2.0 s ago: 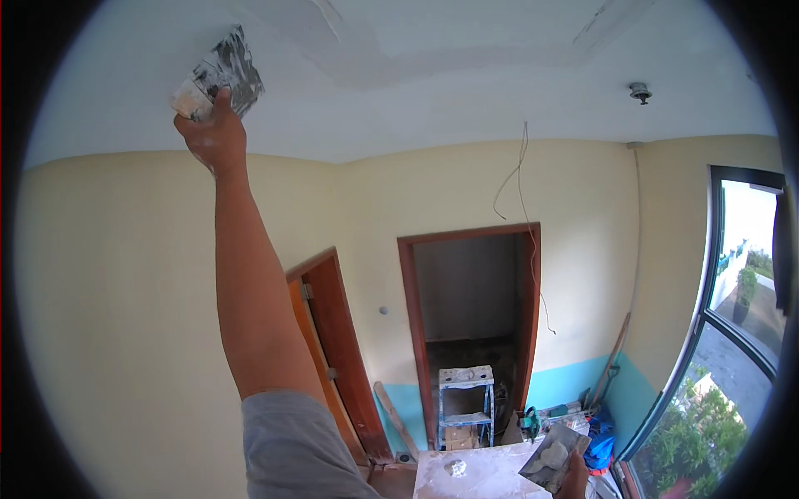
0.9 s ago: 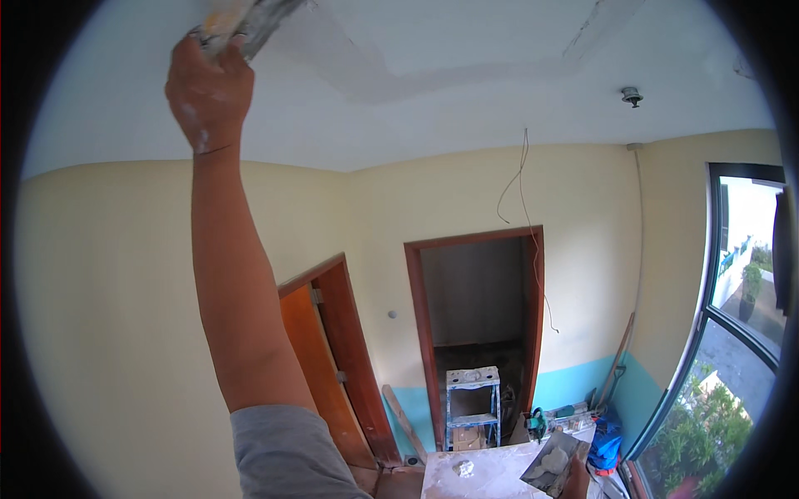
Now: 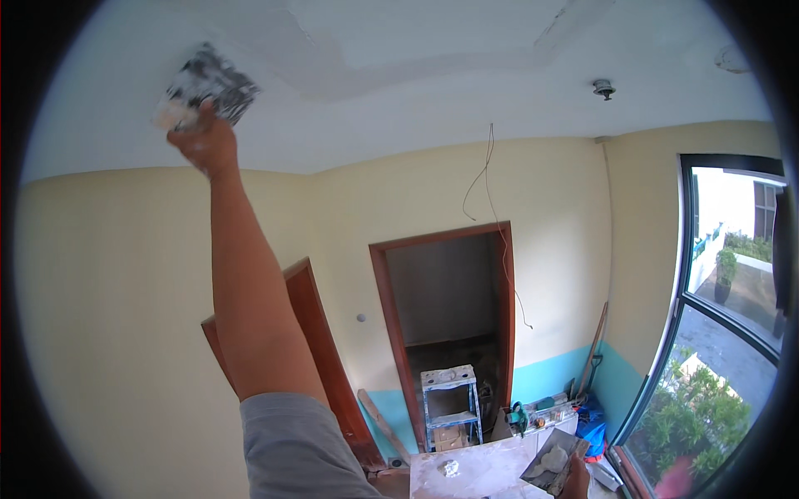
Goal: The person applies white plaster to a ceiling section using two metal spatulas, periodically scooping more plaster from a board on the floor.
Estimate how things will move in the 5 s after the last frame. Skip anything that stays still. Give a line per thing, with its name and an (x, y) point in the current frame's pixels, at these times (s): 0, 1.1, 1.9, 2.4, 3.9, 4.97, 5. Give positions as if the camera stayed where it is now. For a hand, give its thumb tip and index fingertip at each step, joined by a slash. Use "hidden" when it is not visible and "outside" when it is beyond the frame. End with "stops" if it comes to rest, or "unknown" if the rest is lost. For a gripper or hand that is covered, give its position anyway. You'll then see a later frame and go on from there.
wide metal spatula with pale wooden handle: (206, 87) (199, 18) (196, 1) (227, 22) (415, 363) (526, 425) (531, 423)
metal spatula with plaster-crusted handle: (554, 460) (543, 467) (549, 467) (556, 479) (559, 484) (589, 427) (593, 426)
left hand: (212, 99)/(184, 124) (190, 45)/(168, 34) (168, 19)/(143, 13) (221, 33)/(181, 58) (387, 358)/(376, 344) (519, 427)/(514, 412) (524, 426)/(518, 411)
right hand: (575, 457)/(571, 466) (563, 464)/(555, 464) (567, 463)/(562, 457) (571, 477)/(565, 479) (573, 476)/(561, 475) (605, 427)/(604, 417) (604, 427)/(603, 416)

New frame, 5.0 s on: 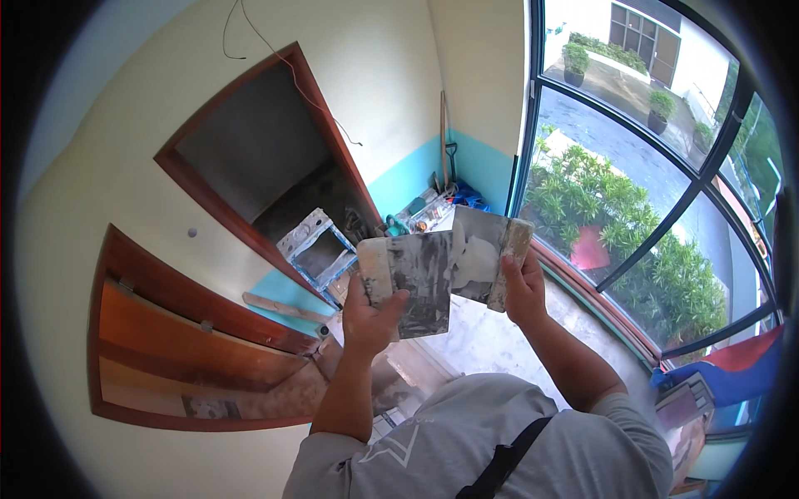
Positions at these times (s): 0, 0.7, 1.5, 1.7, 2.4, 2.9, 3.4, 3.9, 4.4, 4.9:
wide metal spatula with pale wooden handle: (407, 283) (224, 228) hidden hidden hidden hidden hidden hidden hidden hidden
metal spatula with plaster-crusted handle: (491, 258) (489, 282) (481, 307) (482, 304) (487, 322) (477, 323) (485, 313) (483, 310) (477, 325) (473, 323)
left hand: (400, 292)/(382, 273) (230, 257)/(186, 257) unknown
right hand: (507, 258)/(498, 241) (517, 275)/(501, 262) (505, 296)/(486, 288) (506, 295)/(487, 288) (507, 306)/(494, 309) (495, 317)/(482, 307) (505, 303)/(495, 302) (502, 303)/(492, 302) (499, 312)/(482, 307) (493, 314)/(482, 305)

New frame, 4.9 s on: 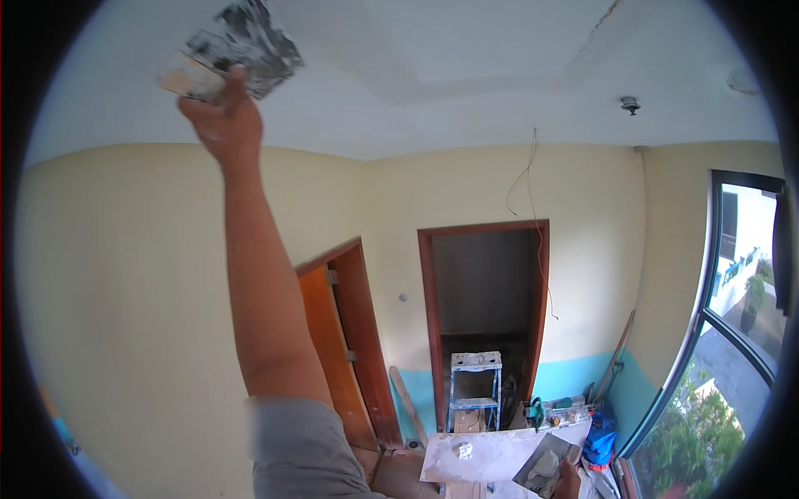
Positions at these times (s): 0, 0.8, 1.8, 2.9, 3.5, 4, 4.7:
wide metal spatula with pale wooden handle: (235, 54) (308, 75) (334, 36) (542, 468) (571, 451) (597, 444) (608, 369)
metal spatula with plaster-crusted handle: (547, 465) (565, 466) (566, 459) (568, 481) (641, 473) (651, 442) (623, 431)
left hand: (244, 64)/(202, 87) (311, 84)/(284, 101) (311, 52)/(297, 38) (553, 449)/(543, 454) (565, 450)/(567, 437) (580, 449)/(591, 448) (599, 375)/(603, 364)
right hand: (564, 465)/(561, 458) (581, 467)/(576, 465) (580, 460)/(580, 456) (592, 475)/(578, 473) (662, 476)/(656, 469) (671, 440)/(669, 436) (637, 432)/(635, 430)

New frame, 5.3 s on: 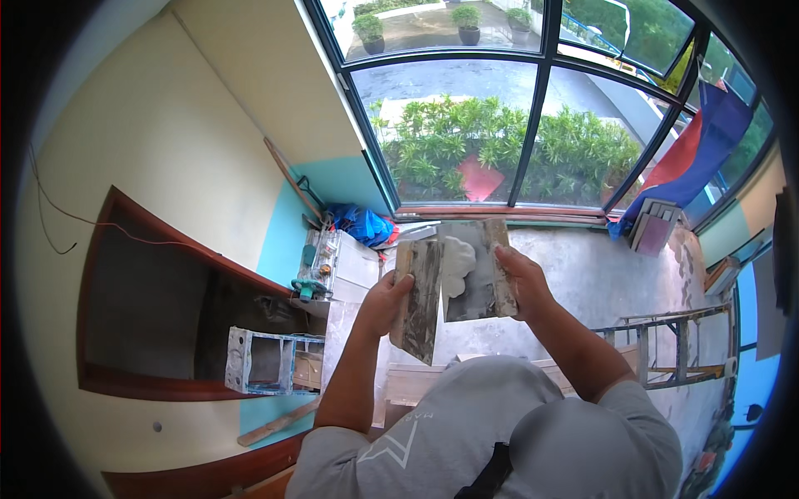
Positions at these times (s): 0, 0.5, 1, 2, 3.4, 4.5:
wide metal spatula with pale wooden handle: (418, 299) (408, 269) (454, 278) (518, 269) hidden hidden
metal spatula with plaster-crusted handle: (477, 269) (495, 255) (542, 248) (571, 278) (603, 299) (604, 307)
left hand: (406, 276)/(413, 272) (410, 290)/(389, 273) (444, 288)/(441, 277) (510, 273)/(496, 245) unknown
right hand: (502, 246)/(482, 247) (527, 244)/(508, 239) (573, 247)/(559, 234) (579, 286)/(580, 265) (611, 322)/(622, 304) (622, 327)/(612, 310)

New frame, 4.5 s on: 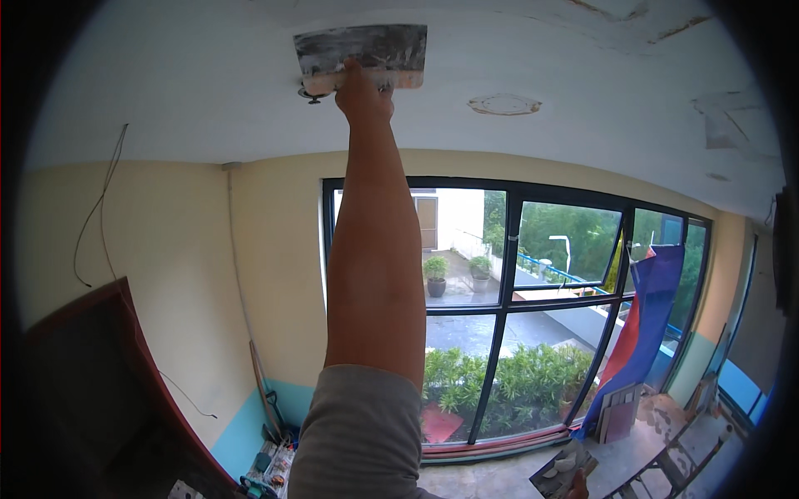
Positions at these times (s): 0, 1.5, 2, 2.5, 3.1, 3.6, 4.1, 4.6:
wide metal spatula with pale wooden handle: (362, 59) (386, 78) (285, 24) outside (601, 104) (538, 414) (523, 444) (501, 452)
metal spatula with plaster-crusted handle: (563, 469) (565, 466) (563, 453) (574, 449) (580, 449) (577, 418) (574, 437) (536, 467)
left hand: (344, 60)/(356, 69) (376, 76)/(369, 96) (323, 41)/(287, 44) (486, 23)/(451, 1) (603, 146)/(590, 117) (542, 426)/(538, 413) (508, 458)/(517, 446) (497, 430)/(504, 434)
right hand: (582, 473)/(572, 469) (569, 478)/(577, 466) (577, 455)/(575, 446) (586, 446)/(579, 440) (597, 441)/(584, 436) (597, 411)/(586, 407) (594, 429)/(582, 428) (553, 454)/(535, 455)

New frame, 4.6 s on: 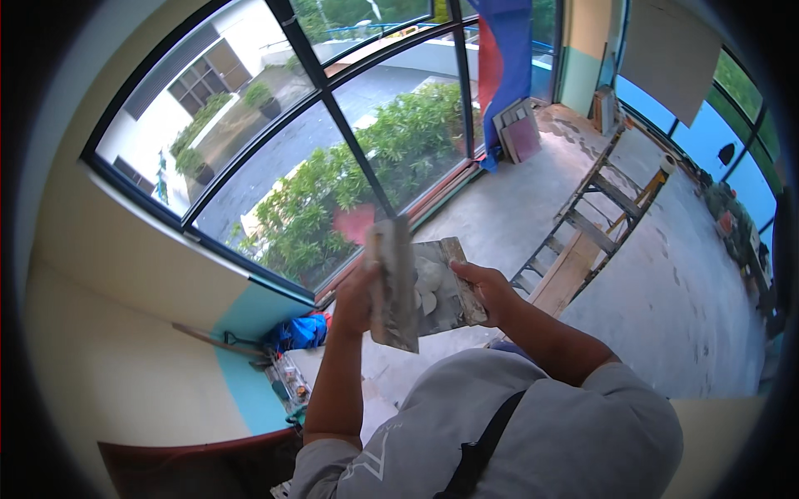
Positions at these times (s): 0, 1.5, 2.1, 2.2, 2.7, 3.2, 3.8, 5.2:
wide metal spatula with pale wooden handle: (392, 284) hidden hidden hidden hidden hidden hidden (492, 192)
metal spatula with plaster-crusted handle: (444, 286) (510, 194) (522, 193) (522, 194) (526, 196) (529, 202) (518, 205) (504, 196)
right hand: (456, 262)/(435, 269) (518, 195)/(507, 173) (539, 192)/(529, 189) (539, 192)/(529, 190) (543, 196)/(533, 195) (541, 198)/(531, 199) (538, 194)/(526, 195) (502, 173)/(483, 176)

